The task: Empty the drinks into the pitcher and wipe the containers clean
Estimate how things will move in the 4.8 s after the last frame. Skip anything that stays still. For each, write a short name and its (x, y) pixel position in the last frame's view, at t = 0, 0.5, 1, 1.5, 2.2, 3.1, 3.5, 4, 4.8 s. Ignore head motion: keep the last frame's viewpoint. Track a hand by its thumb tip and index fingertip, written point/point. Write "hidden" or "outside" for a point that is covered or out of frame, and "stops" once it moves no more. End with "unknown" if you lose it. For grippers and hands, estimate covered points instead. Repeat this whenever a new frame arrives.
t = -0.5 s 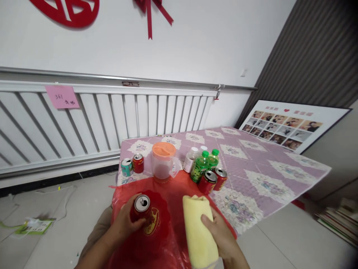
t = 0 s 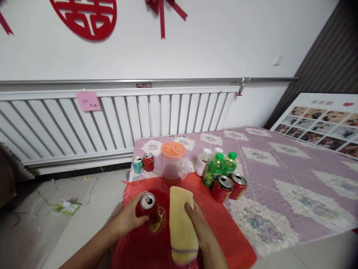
folded yellow cloth: (182, 224) (171, 222) (172, 224) (174, 230) (173, 229) (173, 231) (173, 227) stops
left hand: (146, 216)/(148, 192) (150, 213)/(147, 194) (149, 217)/(150, 194) (150, 219)/(150, 194) (151, 217)/(147, 192) (149, 214)/(147, 195) (148, 217)/(151, 194) (152, 215)/(146, 194) (152, 213)/(147, 192)
right hand: (185, 201)/(182, 193) (172, 200)/(171, 194) (171, 203)/(173, 193) (172, 211)/(174, 195) (175, 208)/(172, 194) (171, 213)/(171, 196) (174, 208)/(172, 193) stops

